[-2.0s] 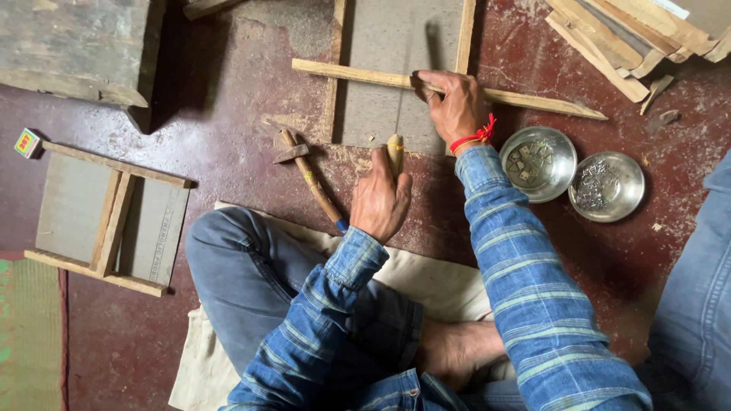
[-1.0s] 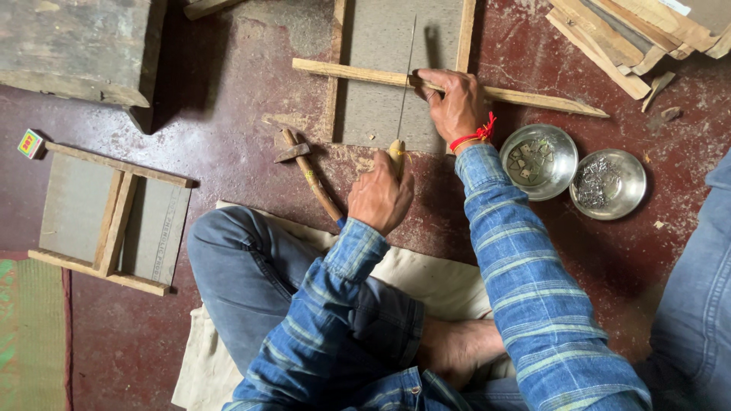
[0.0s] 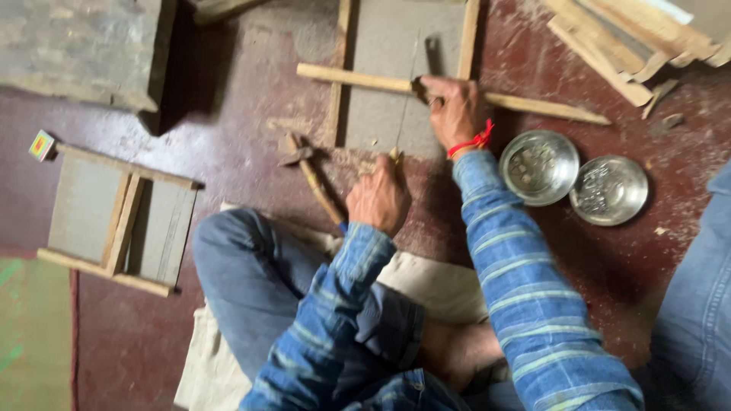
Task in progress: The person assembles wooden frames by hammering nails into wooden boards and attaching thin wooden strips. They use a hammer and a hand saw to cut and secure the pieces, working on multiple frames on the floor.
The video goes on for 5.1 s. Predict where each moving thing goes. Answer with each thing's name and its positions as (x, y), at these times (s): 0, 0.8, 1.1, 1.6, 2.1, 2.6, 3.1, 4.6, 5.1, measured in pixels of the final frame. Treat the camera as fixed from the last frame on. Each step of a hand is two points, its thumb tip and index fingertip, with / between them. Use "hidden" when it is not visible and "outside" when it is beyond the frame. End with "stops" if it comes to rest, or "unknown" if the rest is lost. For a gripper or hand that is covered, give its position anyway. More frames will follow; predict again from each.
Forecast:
hand saw with wooden handle: (404, 114) (404, 128) (399, 115) (405, 120) (414, 112) (414, 75) (412, 119) (414, 82) (409, 107)
left hand: (395, 162)/(385, 171) (396, 182)/(384, 185) (390, 173)/(381, 181) (407, 168)/(387, 161) (410, 167)/(393, 152) (410, 149)/(394, 145) (413, 177)/(397, 167) (404, 138)/(392, 142) (407, 163)/(389, 162)

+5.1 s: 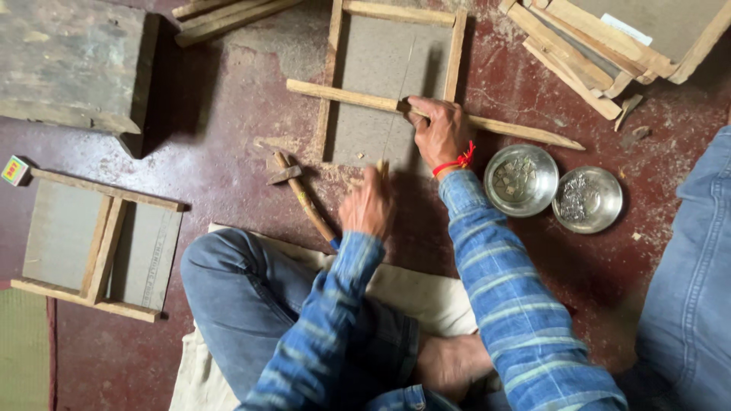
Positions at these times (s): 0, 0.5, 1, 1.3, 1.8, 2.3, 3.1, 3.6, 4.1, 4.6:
hand saw with wooden handle: (393, 123) (388, 139) (390, 139) (396, 127) (384, 153) (382, 151) (389, 163) (383, 144) (400, 109) (412, 97)
long wooden strip with pointed end: (489, 124) (483, 131) (485, 130) (489, 129) (484, 131) (479, 140) (490, 131) (482, 132) (485, 134) (492, 132)
left hand: (393, 177)/(375, 177) (389, 191)/(378, 190) (389, 187)/(378, 180) (391, 185)/(380, 179) (384, 198)/(372, 201) (385, 198)/(374, 189) (383, 209)/(372, 201) (386, 194)/(369, 177) (389, 179)/(377, 165) (396, 162)/(387, 155)

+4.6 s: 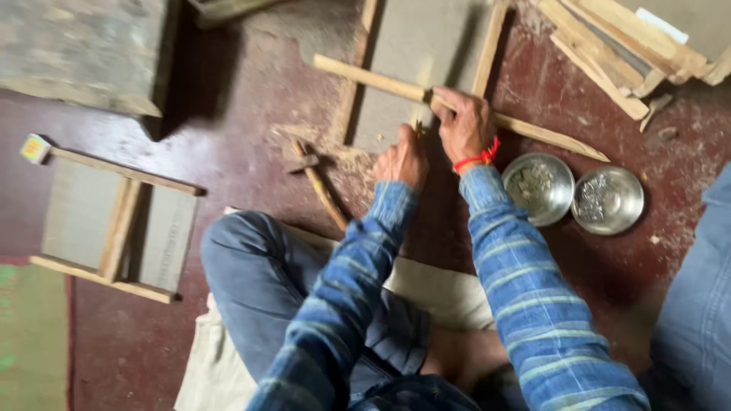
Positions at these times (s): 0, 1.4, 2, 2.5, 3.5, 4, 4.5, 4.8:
hand saw with wooden handle: (431, 85) (422, 143) (408, 144) (412, 139) (415, 131) (417, 125) (431, 102) (420, 148)
long wooden strip with pointed end: (513, 124) (515, 156) (513, 124) (519, 127) (522, 126) (522, 128) (527, 127) (526, 137)
left hand: (411, 152)/(402, 144) (408, 187)/(397, 171) (392, 204)/(379, 192) (401, 185)/(386, 187) (403, 184)/(394, 187) (408, 175)/(396, 166) (413, 160)/(403, 147) (408, 184)/(395, 165)
right hand: (436, 114)/(434, 96) (439, 116)/(437, 104) (436, 100)/(436, 94) (438, 105)/(440, 90) (442, 102)/(443, 96) (446, 112)/(444, 111) (440, 102)/(444, 104) (441, 111)/(446, 113)

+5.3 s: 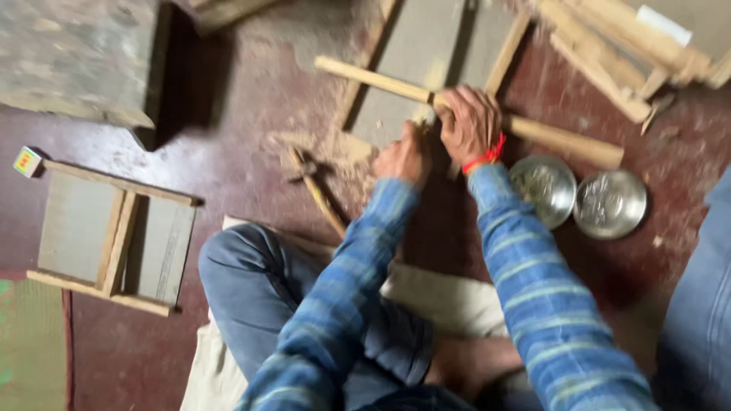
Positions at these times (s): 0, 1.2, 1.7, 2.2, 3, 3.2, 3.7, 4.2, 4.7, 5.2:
hand saw with wooden handle: (435, 82) (438, 100) (419, 179) (331, 109) (274, 73) stops
long wooden strip with pointed end: (527, 129) (533, 135) (528, 170) (584, 153) (649, 145) stops
short wooden strip: hidden hidden (380, 106) (380, 106) (373, 14) (374, 27) (357, 135) (363, 175) (418, 293) (429, 328)
short wooden strip: outside outside outside outside outside outside (427, 24) (456, 48) hidden hidden
grey board with two wooden side rails: (434, 75) (434, 75) (434, 75) (434, 75) (434, 75) (434, 75) (434, 75) (434, 75) (417, 304) (432, 353)
left hand: (414, 160)/(405, 149) (421, 165)/(416, 142) (396, 185)/(387, 160) (329, 156)/(316, 158) (361, 84)/(353, 46) (361, 98)/(369, 65) (365, 182)/(368, 147) (363, 202)/(360, 171) (387, 248)/(398, 235) (371, 239)/(382, 223)
right hand: (443, 113)/(444, 104) (448, 117)/(447, 111) (448, 104)/(448, 97) (509, 109)/(510, 96) outside outside (454, 32)/(449, 16) (468, 61)/(473, 35) (476, 279)/(493, 254) (481, 277)/(484, 262)

